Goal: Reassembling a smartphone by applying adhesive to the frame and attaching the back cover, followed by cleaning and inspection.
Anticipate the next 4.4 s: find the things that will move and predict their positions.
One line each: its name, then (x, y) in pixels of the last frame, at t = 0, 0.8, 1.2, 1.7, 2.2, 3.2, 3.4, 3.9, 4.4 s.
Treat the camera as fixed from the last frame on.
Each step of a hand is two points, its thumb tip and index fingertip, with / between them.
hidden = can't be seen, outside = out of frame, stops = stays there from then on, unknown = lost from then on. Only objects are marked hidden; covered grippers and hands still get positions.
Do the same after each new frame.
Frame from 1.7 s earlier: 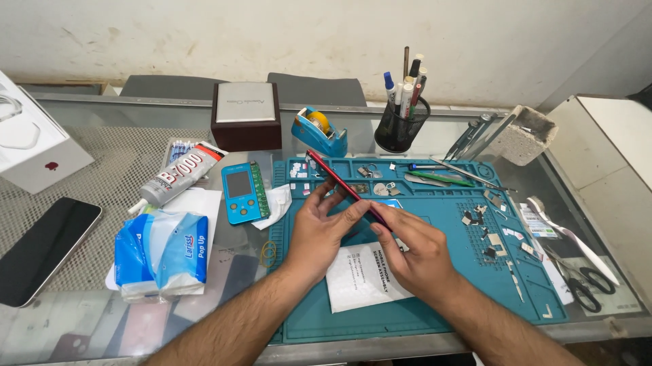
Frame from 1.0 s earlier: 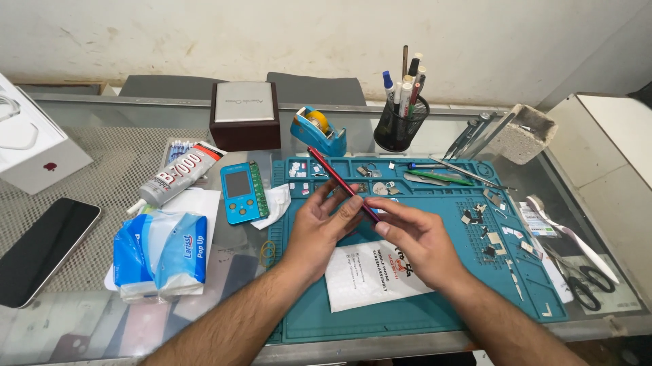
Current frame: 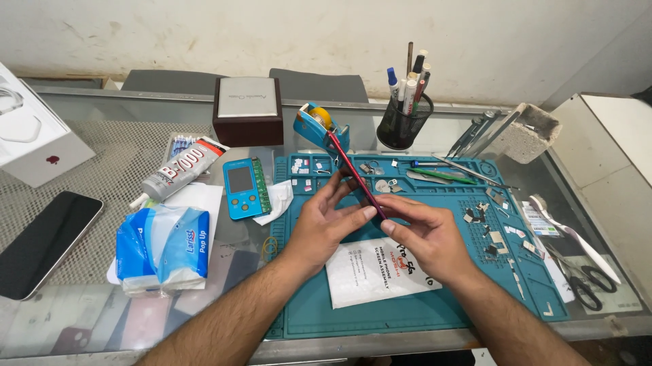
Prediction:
left hand: (376, 212)/(348, 167) (372, 217)/(348, 171) (376, 220)/(351, 171) (373, 215)/(354, 177) (374, 202)/(356, 174) (362, 190)/(347, 177) stops
right hand: (385, 225)/(381, 198) (391, 233)/(381, 204) (385, 228)/(380, 209) (382, 226)/(377, 201) (388, 221)/(382, 196) (372, 228)/(367, 198) (374, 225)/(368, 197) (374, 227)/(367, 198) (370, 229)/(362, 197)

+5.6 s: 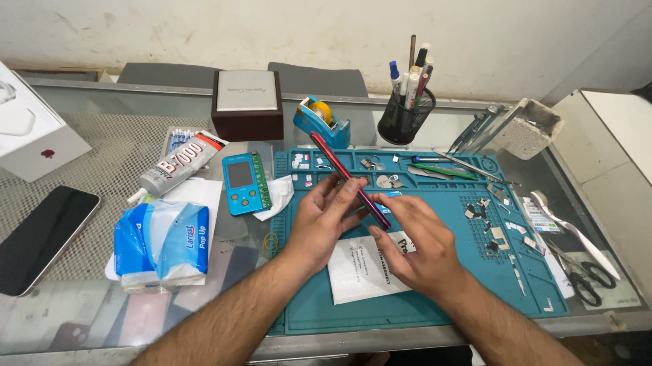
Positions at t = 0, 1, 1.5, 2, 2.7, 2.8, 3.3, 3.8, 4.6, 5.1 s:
red smartphone: (350, 180) (370, 195) (366, 196) (394, 217) (362, 189) (357, 188) (349, 188) (347, 185) (351, 187) (397, 209)
left hand: (355, 181)/(350, 173) (396, 226)/(352, 177) (395, 228)/(355, 177) (400, 248)/(381, 182) (389, 216)/(347, 164) (379, 205)/(344, 161) (361, 196)/(340, 164) (349, 186)/(343, 170) (362, 190)/(341, 165) (382, 212)/(386, 196)
right hand: (371, 225)/(376, 195) (364, 179)/(379, 149) (363, 166)/(363, 152) (403, 197)/(400, 180) (391, 231)/(386, 180) (374, 242)/(367, 200) (368, 232)/(372, 202) (366, 235)/(376, 205) (375, 213)/(368, 187) (404, 229)/(411, 185)

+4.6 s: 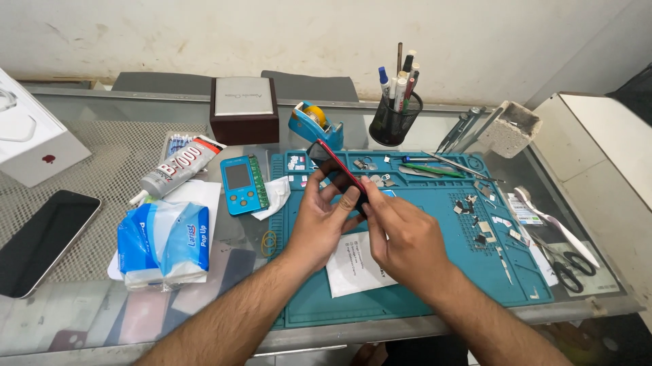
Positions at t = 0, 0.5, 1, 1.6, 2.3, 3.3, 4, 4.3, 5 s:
red smartphone: (346, 184) (390, 203) (393, 232) (387, 242) (373, 239) (399, 219) (387, 233) (377, 198) (380, 201)
left hand: (356, 186)/(336, 165) (376, 206)/(380, 191) (390, 237)/(395, 229) (377, 247)/(386, 236) (352, 250)/(359, 218) (369, 238)/(376, 221) (366, 229)/(384, 222) (391, 202)/(367, 137) (373, 190)/(364, 156)
right hand: (370, 208)/(362, 183) (398, 223)/(403, 182) (410, 236)/(402, 227) (399, 243)/(388, 236) (388, 241)/(383, 232) (432, 226)/(436, 204) (391, 253)/(389, 223) (387, 212)/(372, 183) (394, 218)/(368, 185)

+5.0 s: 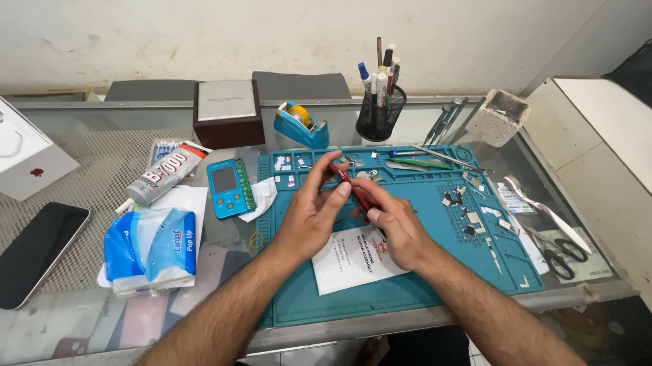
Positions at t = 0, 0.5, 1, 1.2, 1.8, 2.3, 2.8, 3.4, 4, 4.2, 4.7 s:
red smartphone: (358, 197) (355, 196) (356, 196) (354, 195) (352, 197) (352, 197) (352, 197) (357, 199) (358, 199) (359, 201) (343, 199)
left hand: (347, 187)/(340, 153) (353, 194)/(339, 151) (366, 206)/(338, 151) (363, 212)/(338, 152) (353, 197)/(341, 154) (359, 204)/(340, 157) (360, 211)/(340, 154) (364, 205)/(349, 161) (364, 204)/(350, 159) (361, 203)/(346, 159) (328, 177)/(317, 152)
right hand: (372, 213)/(347, 182) (372, 211)/(347, 180) (374, 219)/(353, 185) (369, 213)/(347, 178) (364, 215)/(346, 182) (368, 215)/(348, 182) (366, 215)/(346, 181) (371, 211)/(350, 182) (375, 218)/(352, 188) (376, 220)/(350, 185) (361, 233)/(341, 185)

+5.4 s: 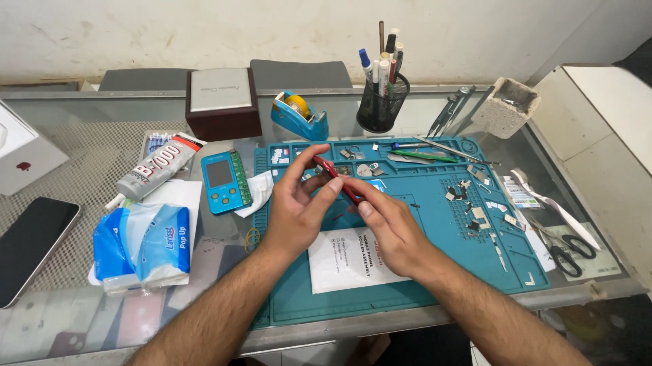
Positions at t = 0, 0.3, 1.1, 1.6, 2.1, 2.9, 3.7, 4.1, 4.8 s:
left hand: (337, 181)/(325, 146) (343, 183)/(327, 142) (360, 198)/(344, 151) (365, 200)/(349, 155) (365, 199)/(350, 156) (351, 196)/(332, 148) (362, 200)/(342, 150) (362, 201)/(344, 151) (329, 170)/(314, 145)
right hand: (362, 200)/(337, 176) (375, 200)/(338, 181) (373, 204)/(349, 177) (373, 208)/(343, 179) (377, 210)/(345, 183) (365, 216)/(342, 178) (371, 207)/(342, 183) (375, 210)/(344, 189) (375, 208)/(342, 178)

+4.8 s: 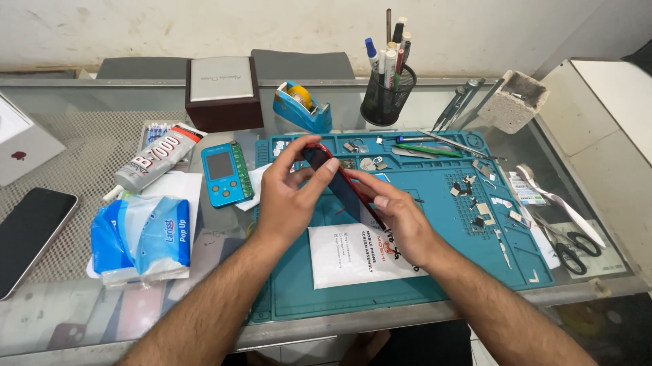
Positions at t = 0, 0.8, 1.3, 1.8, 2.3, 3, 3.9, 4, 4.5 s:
left hand: (332, 163)/(317, 138) (328, 160)/(313, 137) (326, 167)/(316, 135) (360, 198)/(351, 141) (364, 199)/(349, 136) stops
right hand: (380, 204)/(346, 172) (355, 223)/(343, 174) (350, 223)/(343, 173) (369, 210)/(356, 171) (368, 207)/(355, 162) (374, 216)/(357, 172) (368, 211)/(352, 171) stops

